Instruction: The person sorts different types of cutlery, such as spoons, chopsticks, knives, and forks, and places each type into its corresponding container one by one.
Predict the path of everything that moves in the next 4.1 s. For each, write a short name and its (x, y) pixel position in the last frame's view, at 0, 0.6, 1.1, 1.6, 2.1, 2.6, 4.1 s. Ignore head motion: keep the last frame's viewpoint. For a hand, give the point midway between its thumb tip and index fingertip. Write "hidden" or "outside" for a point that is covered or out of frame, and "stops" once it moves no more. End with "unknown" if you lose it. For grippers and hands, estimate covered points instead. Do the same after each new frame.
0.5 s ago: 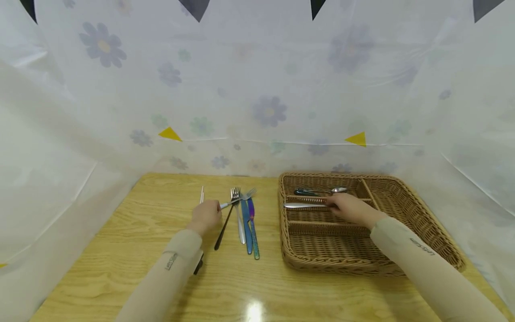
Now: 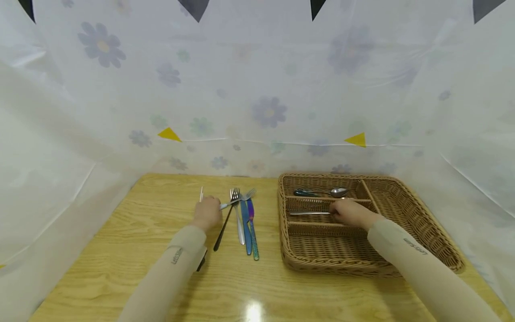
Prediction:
fork with pale blue handle: (236, 201) (236, 200) (236, 201) (239, 191) (248, 196) (267, 202) (311, 208)
left hand: (221, 212) (221, 214) (221, 214) (229, 198) (236, 199) (255, 204) (225, 225)
right hand: (334, 217) (335, 219) (338, 218) (335, 213) (313, 196) (285, 199) (325, 212)

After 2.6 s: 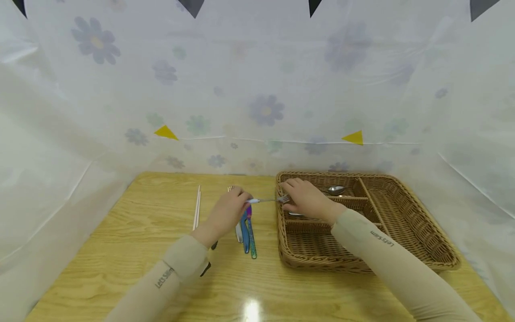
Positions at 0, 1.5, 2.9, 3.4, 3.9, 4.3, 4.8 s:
fork with pale blue handle: (266, 200) (309, 206) (318, 217) stops
black fork: (224, 217) (224, 217) (225, 215) (222, 214) (220, 203) (225, 198) (231, 199)
left hand: (254, 202) (223, 223) (225, 230) (225, 229) (220, 213) (221, 207) (224, 207)
right hand: (283, 197) (323, 210) (334, 218) (333, 216) (331, 213) (329, 207) (323, 204)

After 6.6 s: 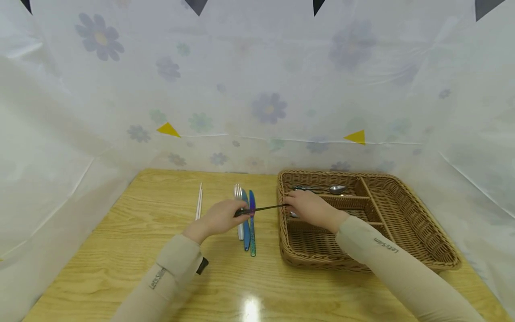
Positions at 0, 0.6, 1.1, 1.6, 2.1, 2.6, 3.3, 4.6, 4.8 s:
black fork: (269, 207) (289, 208) (310, 207) (315, 205) (315, 206) (317, 210) stops
silver fork: (240, 218) (240, 218) (240, 218) (240, 218) (239, 214) (240, 213) (240, 212) (230, 197) (230, 195)
left hand: (252, 218) (238, 221) (237, 223) (238, 221) (241, 223) (242, 223) (244, 222) (226, 203) (228, 204)
right hand: (288, 210) (312, 211) (329, 210) (334, 210) (335, 211) (338, 215) (337, 218) (336, 213) (336, 213)

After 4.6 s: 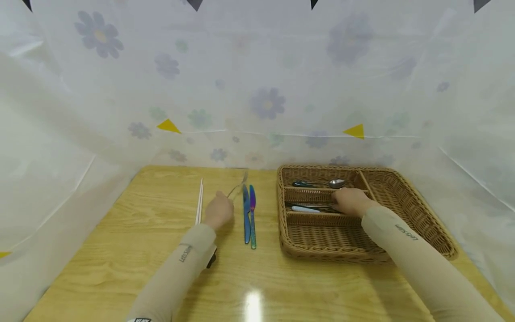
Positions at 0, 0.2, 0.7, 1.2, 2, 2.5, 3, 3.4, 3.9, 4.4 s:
silver fork: (230, 192) (230, 190) (230, 190) (243, 193) (269, 200) (276, 200) (293, 197) (311, 198) (318, 200) (318, 205)
left hand: (226, 198) (228, 199) (230, 200) (240, 202) (262, 208) (262, 209) (251, 209) (246, 209) (234, 208) (216, 209)
right hand: (336, 207) (335, 207) (335, 205) (312, 186) (285, 201) (289, 203) (312, 201) (329, 201) (336, 204) (335, 209)

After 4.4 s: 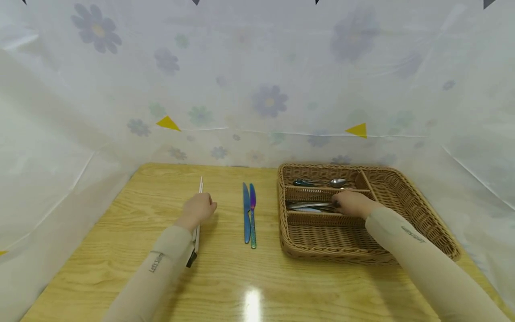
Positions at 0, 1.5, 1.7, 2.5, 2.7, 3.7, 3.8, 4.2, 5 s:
white chopstick: (200, 191) (198, 207) (200, 208) (201, 206) (199, 200) (231, 188) (236, 188) (262, 192) (287, 198)
left hand: (216, 208) (201, 221) (204, 219) (203, 216) (203, 211) (228, 196) (232, 197) (250, 201) (262, 207)
right hand: (336, 209) (337, 209) (337, 208) (337, 210) (337, 210) (331, 200) (329, 196) (302, 186) (292, 206)

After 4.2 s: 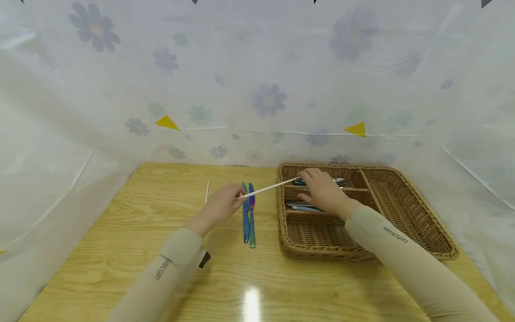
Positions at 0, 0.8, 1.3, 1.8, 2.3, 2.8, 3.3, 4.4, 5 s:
white chopstick: (261, 191) (288, 198) (305, 202) (321, 212) (327, 216) (331, 220) (336, 224) (329, 234) (328, 234)
white chopstick: (206, 199) (206, 199) (206, 199) (206, 199) (202, 214) (203, 213) (204, 213) (204, 212) (210, 203)
left hand: (249, 200) (261, 206) (225, 207) (208, 218) (208, 221) (206, 222) (206, 222) (208, 221) (213, 213)
right hand: (301, 186) (292, 205) (314, 209) (329, 221) (330, 222) (339, 228) (345, 232) (340, 239) (341, 235)

